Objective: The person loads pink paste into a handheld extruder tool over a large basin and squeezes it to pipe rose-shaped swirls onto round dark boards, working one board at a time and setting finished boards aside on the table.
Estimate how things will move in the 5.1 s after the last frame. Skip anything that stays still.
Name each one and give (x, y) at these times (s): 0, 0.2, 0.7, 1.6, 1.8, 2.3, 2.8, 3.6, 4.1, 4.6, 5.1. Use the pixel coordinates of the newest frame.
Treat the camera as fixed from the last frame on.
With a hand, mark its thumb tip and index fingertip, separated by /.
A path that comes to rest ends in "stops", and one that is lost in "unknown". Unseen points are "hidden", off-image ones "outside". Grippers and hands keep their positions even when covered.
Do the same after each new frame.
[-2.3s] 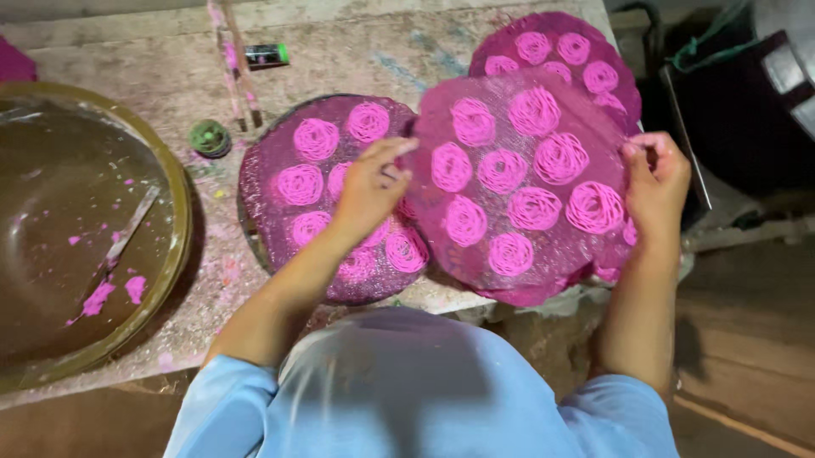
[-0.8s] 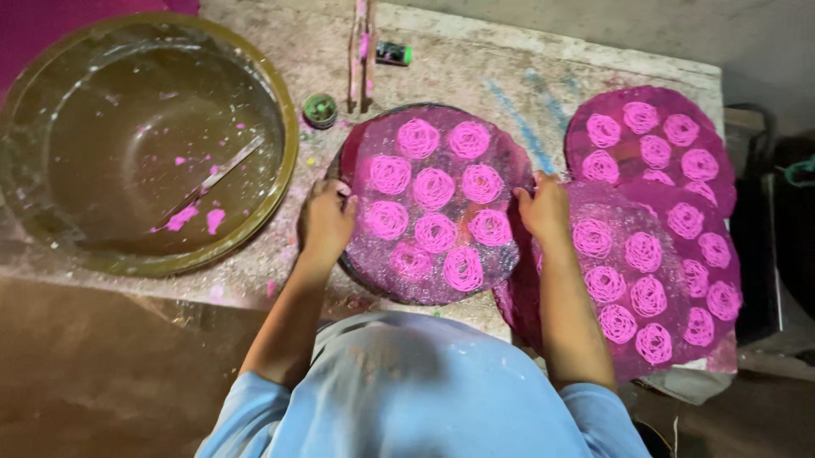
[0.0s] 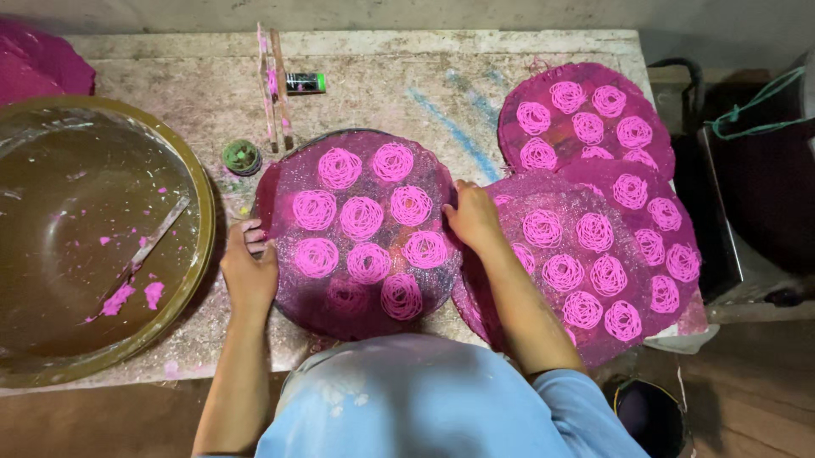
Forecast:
round mesh sheet with nine pink swirls: (560, 270) (560, 270) (560, 270) (560, 270) (560, 270) (560, 275) (561, 281) (533, 235) (366, 209) (371, 209) (363, 211)
round red-edged mesh sheet with pink swirls: (360, 232) (360, 234) (346, 233) (471, 124) (491, 101) (480, 104) stops
left hand: (271, 243)/(257, 222) (269, 246)/(255, 225) (253, 248)/(239, 227) (396, 99)/(387, 70) (434, 51)/(417, 22) (489, 217)/(496, 192) (495, 230)/(493, 197) (407, 221)/(420, 197) (146, 232)/(120, 199) outside outside
right hand: (444, 206)/(457, 185) (444, 207)/(454, 192) (433, 207)/(443, 184) (553, 69)/(571, 52) (576, 36)/(603, 9) (652, 233)/(671, 216) (641, 298)/(655, 300) (656, 222)/(656, 226) (452, 149)/(446, 124) (446, 216)/(443, 177) (446, 232)/(441, 212)

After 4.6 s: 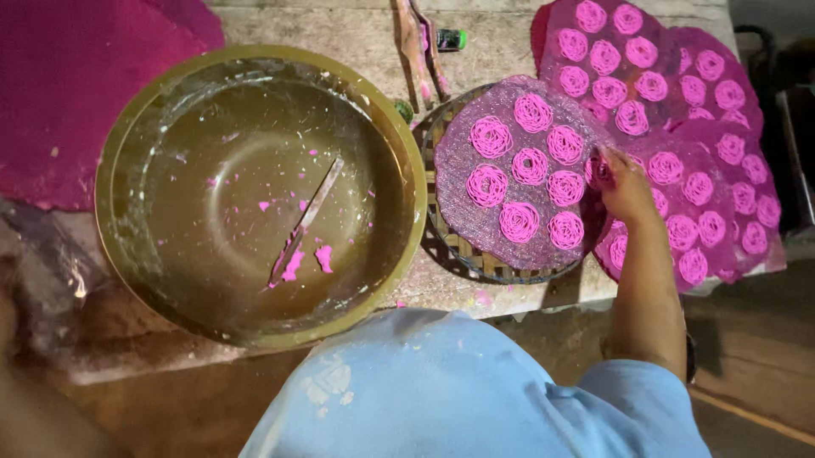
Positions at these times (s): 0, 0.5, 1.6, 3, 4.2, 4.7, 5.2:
round mesh sheet with nine pink swirls: (526, 168) (525, 169) (498, 172) hidden hidden hidden hidden
plain round magenta mesh sheet: (70, 83) (70, 83) (37, 50) (527, 163) stops
long-handled paste extruder: (420, 43) (420, 43) (420, 43) (418, 39) (390, 343) (243, 236) (227, 252)
thin paste-smeared knife: (307, 221) (307, 221) (307, 221) (307, 221) (307, 221) (321, 232) (335, 243)
left hand: (49, 242)/(12, 214) (39, 211)/outside (13, 66)/(28, 65) (393, 252)/(394, 220) (333, 358)/(346, 300) (257, 281)/(270, 261) (236, 267)/(206, 246)
right hand: (594, 173)/(594, 136) (600, 188)/(595, 169) (355, 206)/(335, 183) (416, 69)/(459, 15) (471, 348)/(451, 322) (296, 148)/(269, 112) (376, 209)/(362, 206)

